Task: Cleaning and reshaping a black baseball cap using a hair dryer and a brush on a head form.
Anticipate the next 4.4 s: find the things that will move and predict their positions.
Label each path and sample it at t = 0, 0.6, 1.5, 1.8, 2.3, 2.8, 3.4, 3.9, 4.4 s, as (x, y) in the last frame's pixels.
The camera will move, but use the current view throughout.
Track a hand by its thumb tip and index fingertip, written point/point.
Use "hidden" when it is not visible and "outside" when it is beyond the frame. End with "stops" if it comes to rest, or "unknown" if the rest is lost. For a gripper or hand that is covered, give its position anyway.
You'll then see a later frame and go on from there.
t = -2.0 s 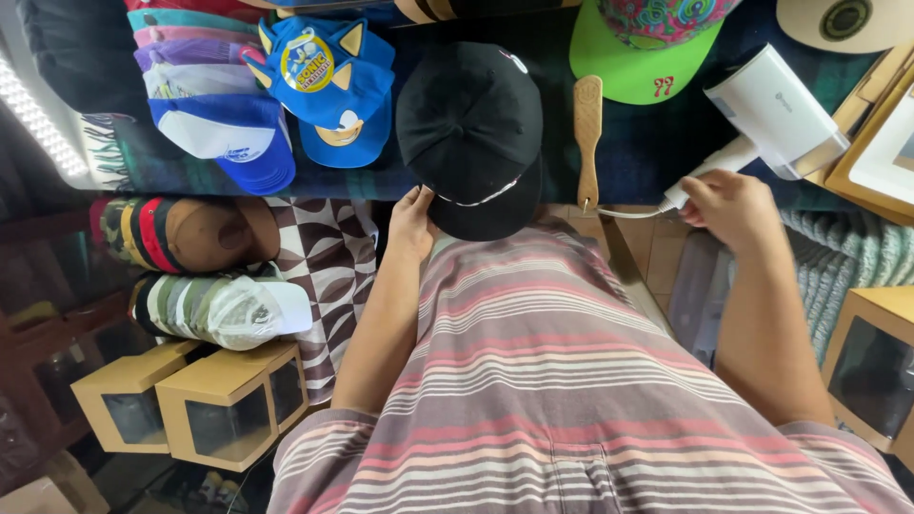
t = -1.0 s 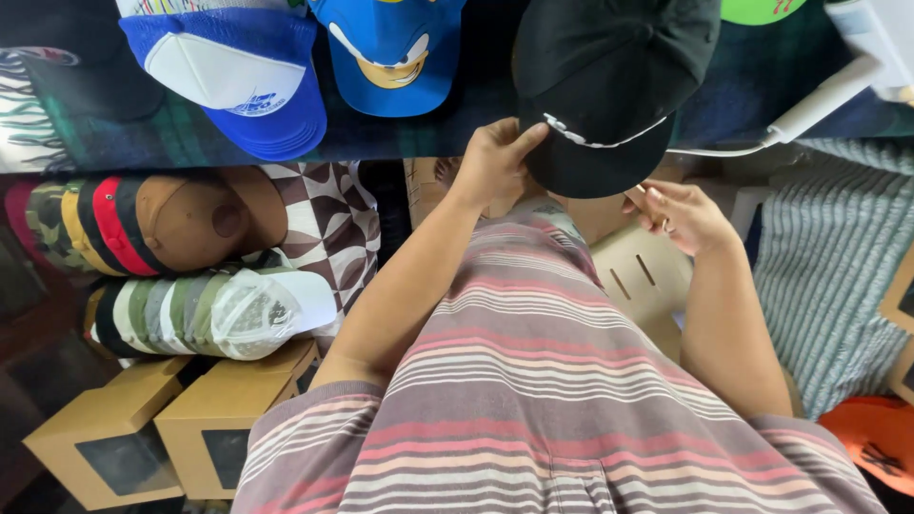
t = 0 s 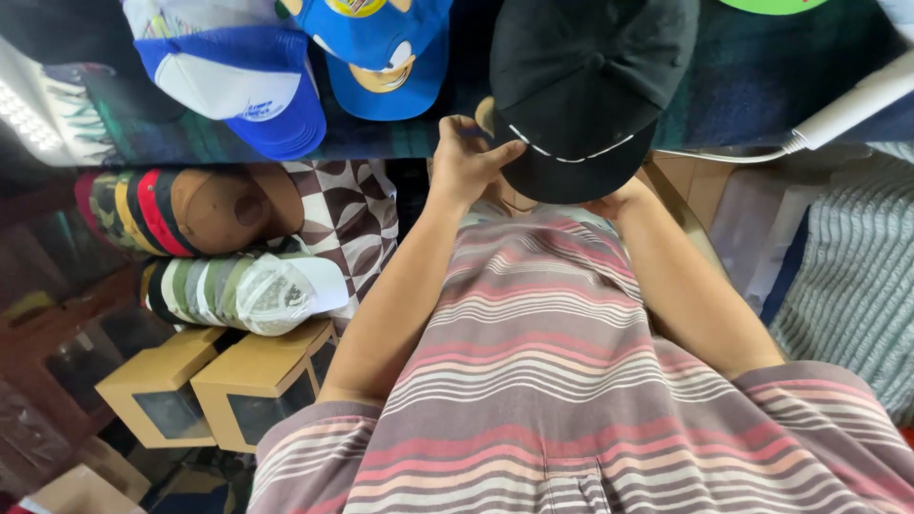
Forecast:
wooden brush: (487, 114) (675, 136) (634, 204) (650, 160) (594, 259) (705, 123) (729, 11) outside (486, 2)
left hand: (518, 146)/(472, 128) (533, 143)/(524, 132) (521, 137)/(521, 136) (523, 141)/(524, 136) (523, 143)/(521, 139) (523, 144)/(521, 143) (516, 136)/(505, 145) (516, 136)/(508, 143) (517, 136)/(496, 124)
right hand: (592, 189)/(593, 197) (682, 175)/(684, 148) (624, 252)/(642, 225) (620, 213)/(648, 184) (575, 299)/(596, 278) (681, 127)/(735, 99) (727, 90)/(752, 49) outside outside

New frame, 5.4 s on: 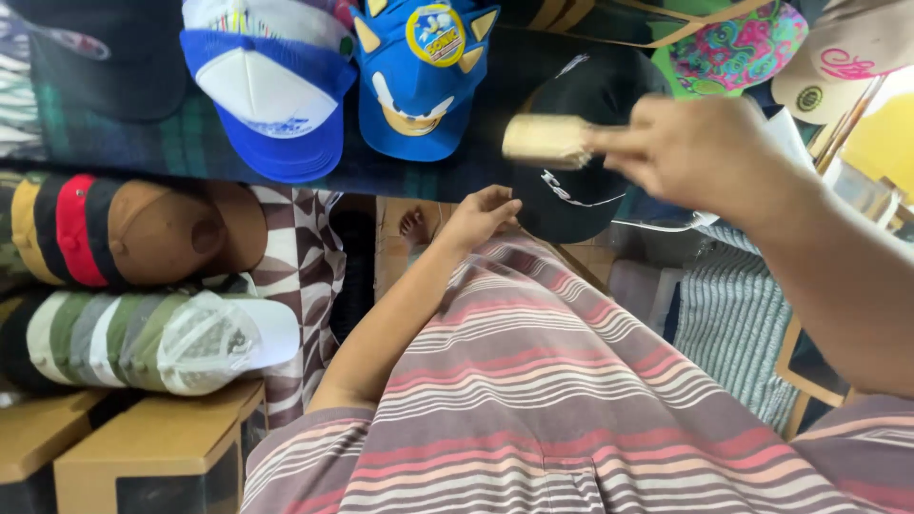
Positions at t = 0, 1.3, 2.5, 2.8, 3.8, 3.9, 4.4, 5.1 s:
wooden brush: (564, 140) (634, 33) (643, 237) (658, 195) (536, 200) (564, 249) (650, 195) (601, 271)
left hand: (518, 203)/(516, 199) (528, 202)/(528, 188) (545, 178)/(543, 178) (548, 181)/(542, 179) (492, 152)/(511, 183) (485, 153)/(507, 180) (521, 197)/(510, 198) (531, 195)/(519, 201)
right hand: (610, 162)/(586, 138) (659, 48)/(651, 27) (619, 286)/(632, 260) (624, 242)/(640, 219) (539, 242)/(533, 224) (555, 290)/(560, 267) (610, 225)/(641, 208) (570, 308)/(587, 282)

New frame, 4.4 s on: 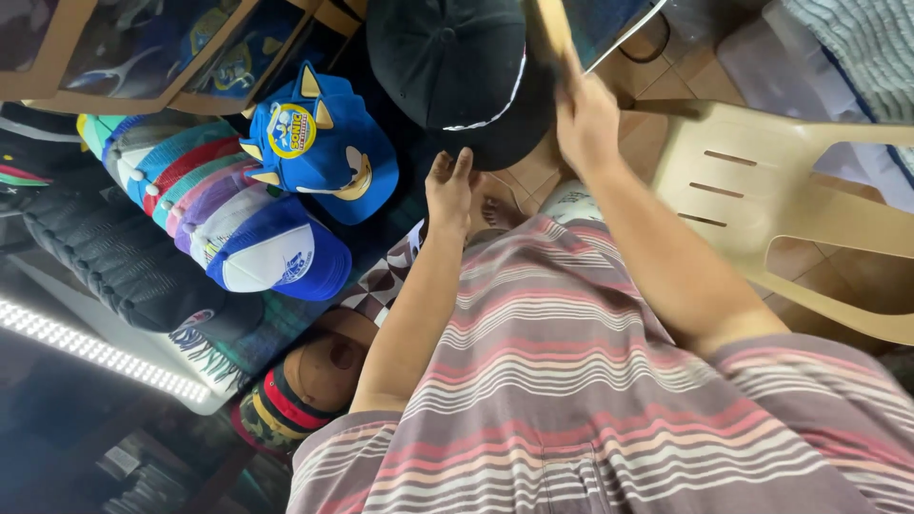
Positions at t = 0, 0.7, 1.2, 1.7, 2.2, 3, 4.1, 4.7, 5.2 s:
wooden brush: (554, 31) (567, 152) (565, 23) (550, 3) outside stops
black baseball cap: (454, 66) (460, 60) (465, 52) (461, 54) (464, 50) (470, 53) (446, 37) (452, 45) (453, 42)
left hand: (468, 151)/(463, 160) (467, 145)/(464, 159) (473, 144)/(470, 147) (453, 128)/(456, 131) (447, 123)/(465, 129) (459, 116)/(469, 129) (383, 6)/outside outside (354, 60)/(362, 19)
right hand: (565, 88)/(570, 45) (584, 202)/(582, 163) (585, 68)/(575, 66) (563, 29)/(571, 16) (538, 63)/(530, 58) (538, 62)/(527, 57) outside outside outside

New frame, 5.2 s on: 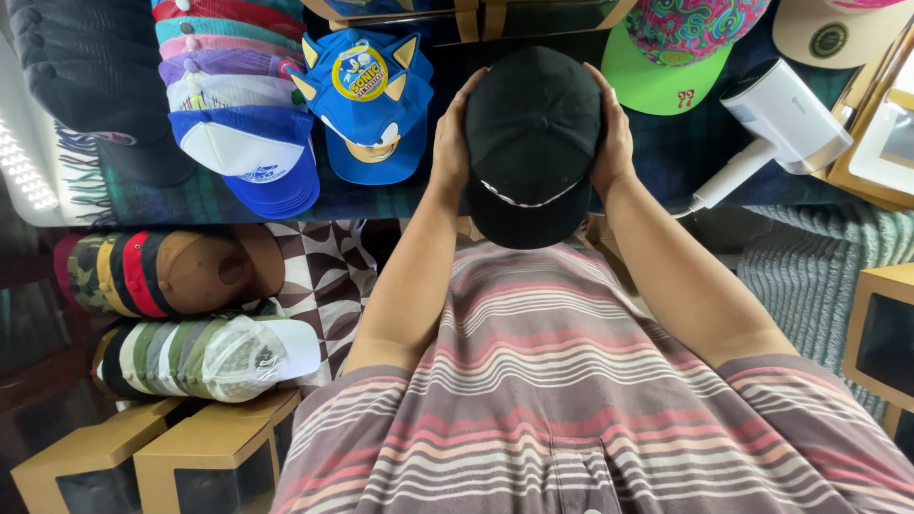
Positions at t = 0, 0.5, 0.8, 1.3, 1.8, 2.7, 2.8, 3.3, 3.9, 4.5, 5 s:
left hand: (456, 95)/(484, 70) (452, 122)/(465, 97) (476, 185)/(477, 172) (503, 208)/(492, 204) (496, 194)/(490, 196) (484, 188)/(486, 192) (486, 191)/(484, 192) (486, 191)/(485, 199) (485, 186)/(480, 178) (491, 186)/(490, 193) (490, 187)/(488, 194)
right hand: (605, 99)/(585, 65) (619, 121)/(596, 99) (583, 197)/(577, 191) (569, 212)/(565, 203) (630, 166)/(632, 166) (599, 188)/(620, 169) stops

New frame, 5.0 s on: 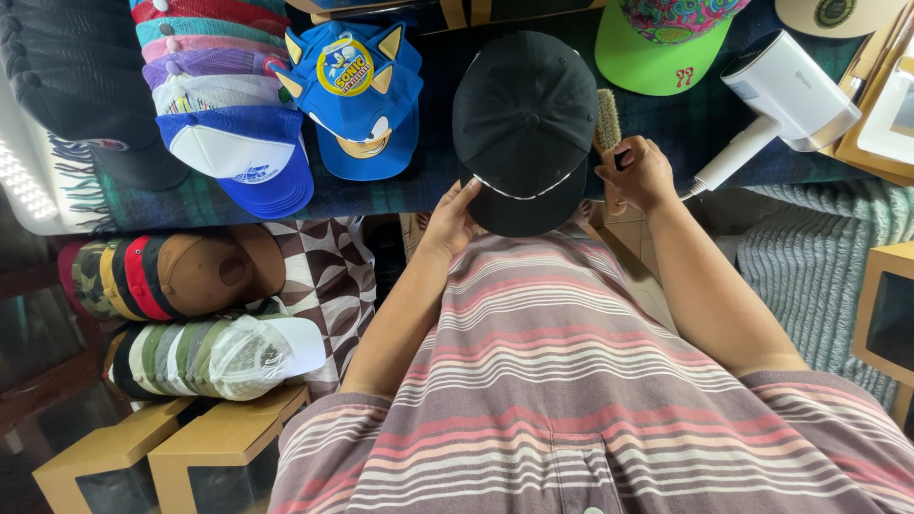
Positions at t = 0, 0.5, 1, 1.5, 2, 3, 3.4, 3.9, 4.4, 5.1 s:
left hand: (483, 177)/(482, 184) (484, 178)/(482, 186) (478, 179)/(477, 197) (484, 179)/(483, 191) (488, 175)/(484, 181) (482, 85)/(475, 47) (486, 69)/(484, 33) (535, 70)/(540, 30) (463, 47)/(493, 30) (452, 120)/(454, 97)
right hand: (597, 170)/(620, 150) (597, 170)/(619, 150) (597, 168)/(620, 149) (610, 157)/(613, 141) (576, 170)/(574, 165) (575, 83)/(570, 37) (596, 51)/(573, 28) (543, 51)/(541, 20) (579, 44)/(551, 25) (620, 98)/(604, 77)

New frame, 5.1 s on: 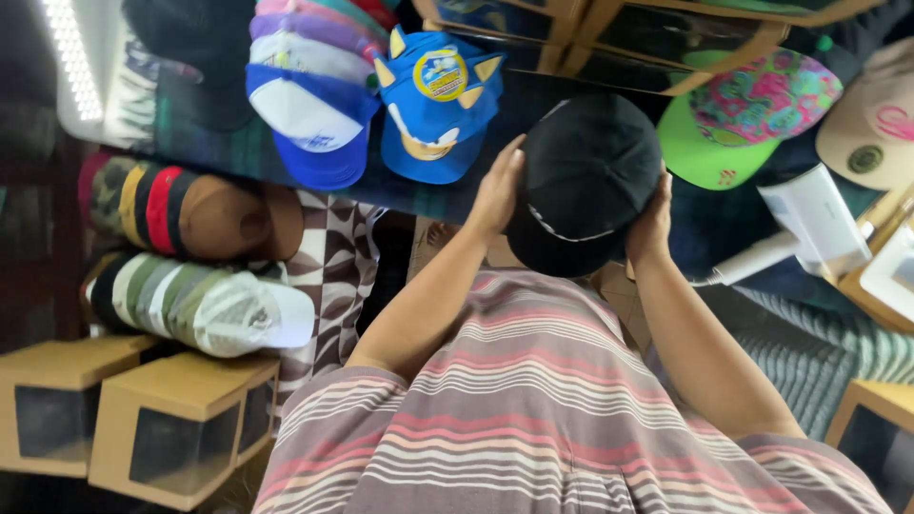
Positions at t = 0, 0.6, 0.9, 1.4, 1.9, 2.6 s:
black baseball cap: (586, 181) (558, 180) stops
left hand: (517, 153)/(523, 134) (566, 171)/(577, 138) (742, 256)/(746, 270) (737, 430)/(719, 418) (593, 368)/(568, 360) (822, 497)/(787, 483)
right hand: (668, 181)/(658, 158) (665, 218)/(665, 199) (784, 375)/(790, 358) outside (562, 465)/(572, 453) outside

